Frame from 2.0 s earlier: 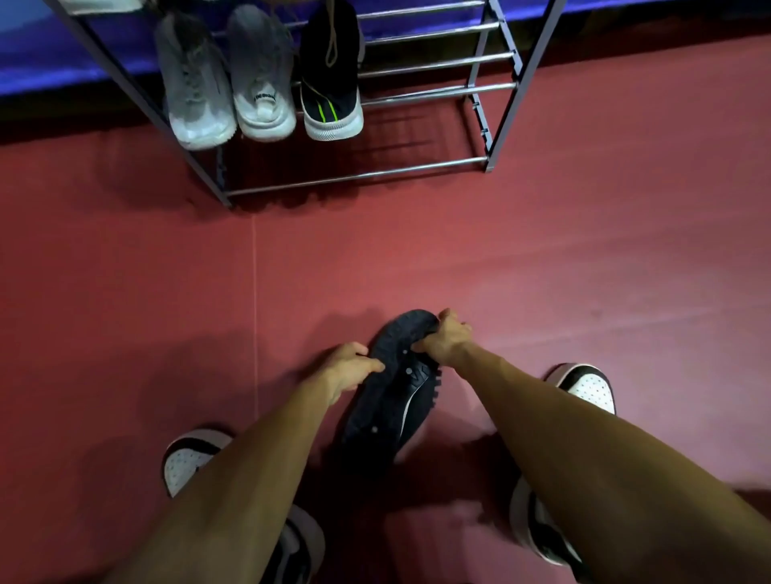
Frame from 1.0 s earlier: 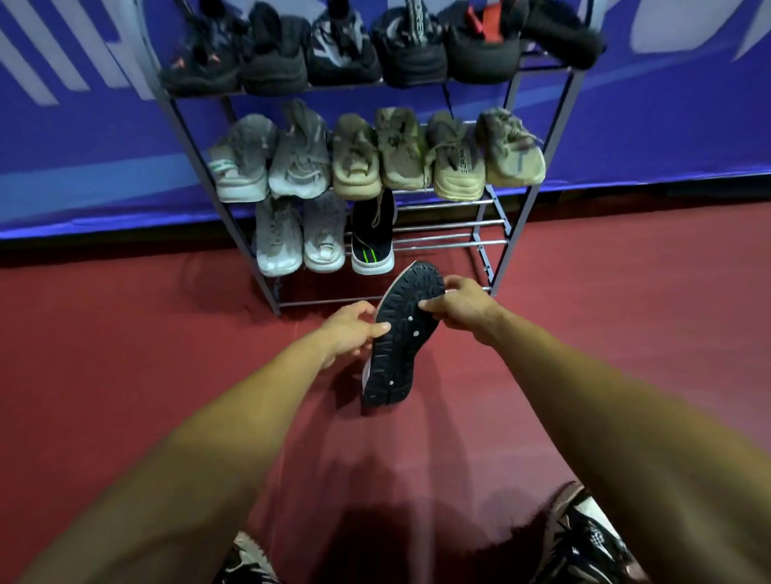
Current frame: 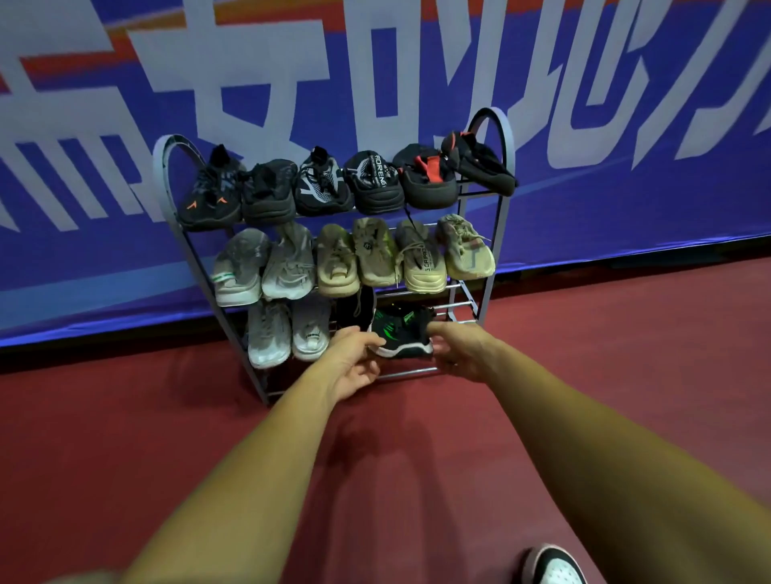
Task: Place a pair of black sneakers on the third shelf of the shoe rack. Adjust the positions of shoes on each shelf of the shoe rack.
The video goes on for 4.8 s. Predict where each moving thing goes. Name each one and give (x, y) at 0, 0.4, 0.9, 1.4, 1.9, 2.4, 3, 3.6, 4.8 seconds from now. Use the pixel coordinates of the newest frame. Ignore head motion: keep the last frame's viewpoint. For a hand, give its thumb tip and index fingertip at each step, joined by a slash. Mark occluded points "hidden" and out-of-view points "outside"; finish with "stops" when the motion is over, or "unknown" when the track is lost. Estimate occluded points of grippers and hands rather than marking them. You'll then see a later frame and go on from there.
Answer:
black sneaker with green stripes: (401, 330) (391, 324) (385, 313) (392, 313) (394, 313) (388, 317) stops
dark gray shoe with orange marks: (269, 190) (269, 190) (269, 190) (269, 190) (269, 190) (269, 190) (269, 190) (261, 186) (259, 176)
left hand: (385, 347)/(372, 328) (389, 342)/(379, 334) (393, 335)/(389, 336) (400, 328)/(397, 334) (388, 331)/(386, 333) (320, 282)/(322, 284) (273, 228)/(274, 237) (245, 224)/(251, 232) (217, 222)/(227, 223)
right hand: (423, 337)/(429, 335) (413, 348)/(414, 339) (406, 328)/(407, 319) (409, 328)/(404, 325) (398, 320)/(401, 324) (340, 282)/(345, 283) (304, 224)/(316, 233) (260, 198)/(259, 215) (348, 166)/(343, 175)

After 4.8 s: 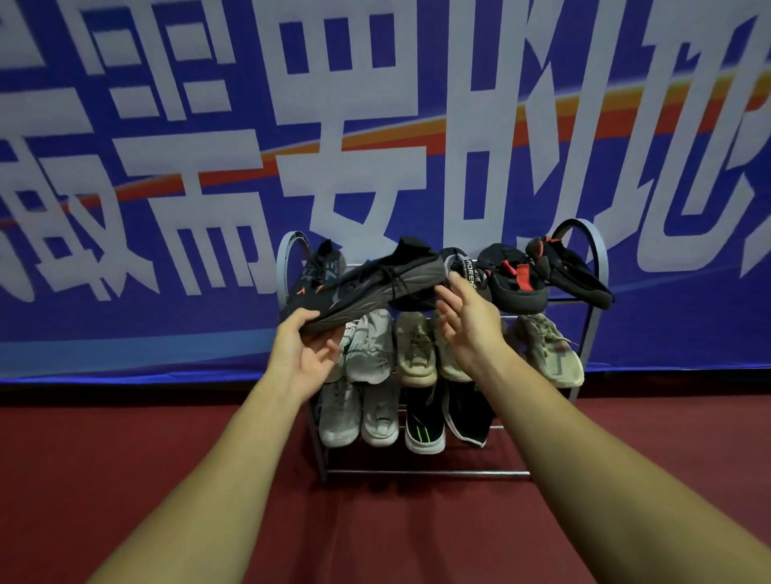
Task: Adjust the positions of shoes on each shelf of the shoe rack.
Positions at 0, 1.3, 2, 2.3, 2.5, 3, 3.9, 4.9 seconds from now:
dark gray shoe with orange marks: (373, 287) (357, 277) stops
black and white mesh shoe: (465, 271) (465, 271) (465, 271) (465, 271) (465, 271) (459, 278) (433, 277) (468, 268)
left hand: (328, 318)/(335, 317) (353, 309)/(355, 308) (350, 282)/(366, 298) (382, 298)/(382, 307) (419, 304)/(420, 316) (462, 304)/(460, 313) (372, 268)/(391, 279) (440, 298)/(438, 294)
right hand: (447, 277)/(441, 283) (363, 302)/(376, 303) (368, 286)/(364, 311) (407, 294)/(405, 322) (442, 294)/(440, 318) (469, 289)/(469, 305) (500, 292)/(497, 308) (460, 286)/(468, 286)

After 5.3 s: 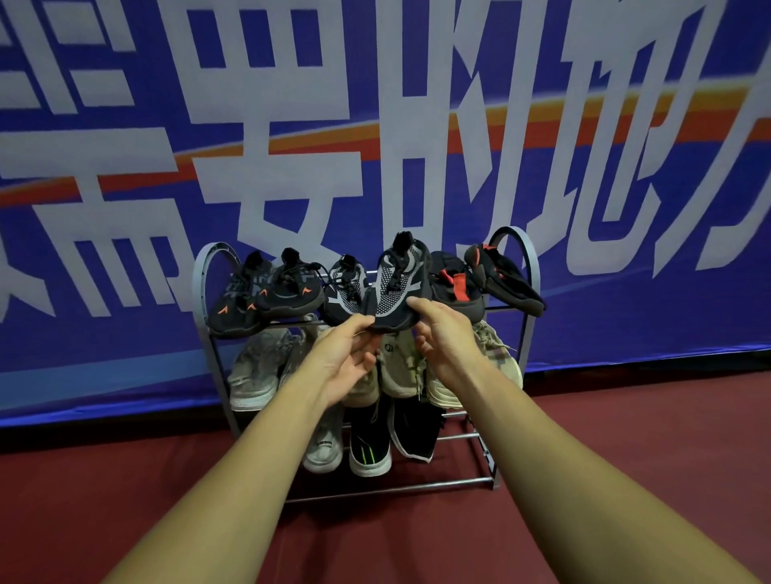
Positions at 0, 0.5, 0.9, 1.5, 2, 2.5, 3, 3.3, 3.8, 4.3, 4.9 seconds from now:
black shoe with red heel tab: (455, 285) (455, 285) (455, 285) (451, 285) (449, 285) (432, 275) (395, 290) (395, 298) (412, 288) (421, 287) (447, 286)
left hand: (377, 321)/(378, 322) (399, 316)/(399, 315) (404, 305)/(407, 312) (407, 314)/(406, 321) (416, 319)/(414, 319) (406, 313)/(413, 320) (324, 277)/(348, 286) (332, 301)/(341, 308) (384, 311)/(391, 318) (399, 321)/(399, 323) (441, 313)/(440, 313)
right hand: (404, 302)/(406, 301) (403, 313)/(407, 316) (410, 304)/(410, 311) (443, 298)/(439, 320) (451, 291)/(444, 310) (450, 297)/(437, 306) (471, 289)/(452, 316) (486, 281)/(454, 309) (426, 293)/(431, 292) (449, 277)/(441, 292) (459, 304)/(461, 316)

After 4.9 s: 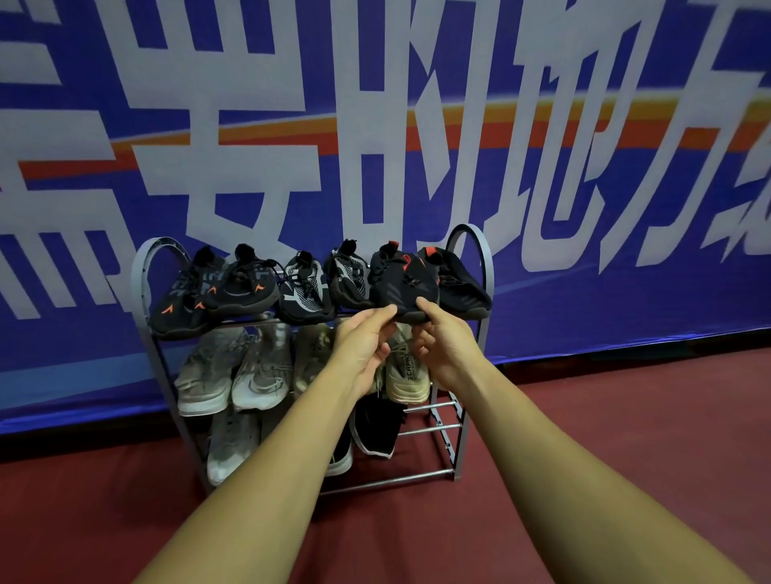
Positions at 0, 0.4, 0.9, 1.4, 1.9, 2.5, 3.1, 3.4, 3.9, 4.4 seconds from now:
left hand: (397, 310)/(395, 309) (403, 303)/(400, 308) (414, 293)/(415, 301) (383, 302)/(385, 309) (369, 309)/(378, 313) (372, 326)/(378, 338) (396, 373)/(395, 396) (404, 376)/(401, 395) (406, 374)/(409, 386) (398, 372)/(405, 379)
right hand: (415, 300)/(416, 313) (421, 288)/(412, 299) (423, 277)/(409, 296) (416, 289)/(409, 295) (410, 293)/(401, 297) (423, 314)/(411, 329) (419, 367)/(424, 379) (414, 373)/(417, 386) (414, 382)/(410, 389) (412, 349)/(408, 366)

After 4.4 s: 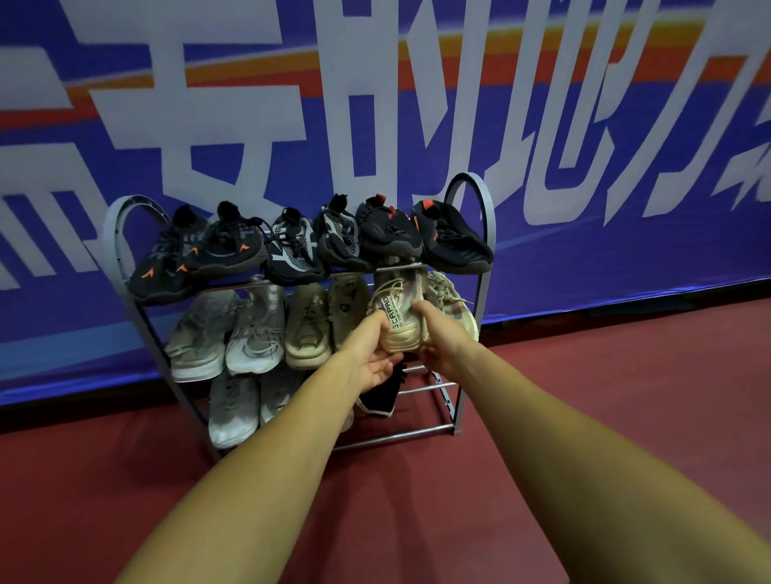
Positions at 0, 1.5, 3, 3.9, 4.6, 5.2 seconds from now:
cream sneaker with lettered heel: (399, 308) (327, 329) (402, 308) stops
left hand: (395, 330)/(402, 337) (329, 334)/(323, 329) (408, 340)/(406, 341) (354, 338)/(357, 340) (297, 346)/(301, 348) (280, 337)/(284, 347)
right hand: (409, 307)/(405, 324) (374, 339)/(380, 355) (413, 336)/(413, 337) (380, 323)/(376, 346) (309, 343)/(309, 360) (313, 338)/(316, 350)

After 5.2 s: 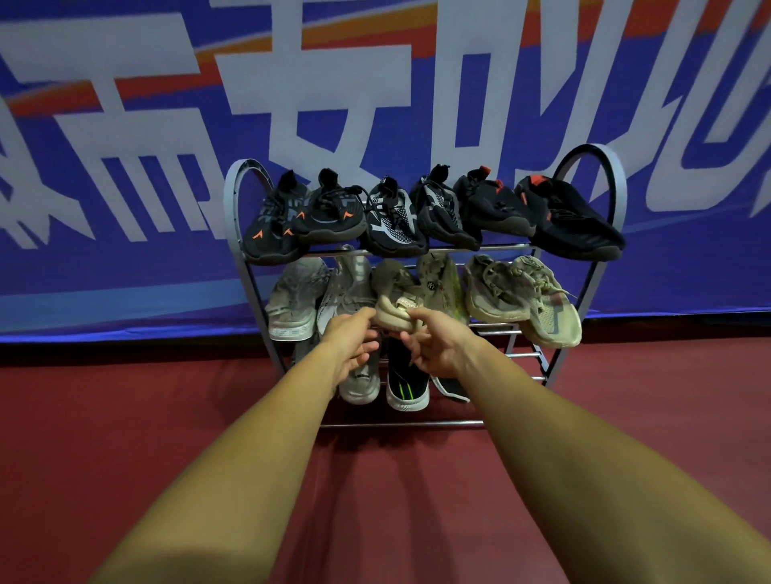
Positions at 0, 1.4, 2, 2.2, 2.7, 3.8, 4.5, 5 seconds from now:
left hand: (373, 308)/(375, 319) (332, 324)/(341, 319) (361, 319)/(364, 316) (380, 309)/(384, 306) (403, 314)/(389, 307) (375, 323)/(377, 328) (304, 322)/(298, 334) (295, 310)/(294, 325)
right hand: (405, 313)/(407, 326) (450, 281)/(454, 281) (422, 304)/(416, 296) (412, 294)/(404, 299) (406, 316)/(413, 313) (389, 320)/(392, 318) (317, 339)/(318, 345) (316, 341)/(313, 347)

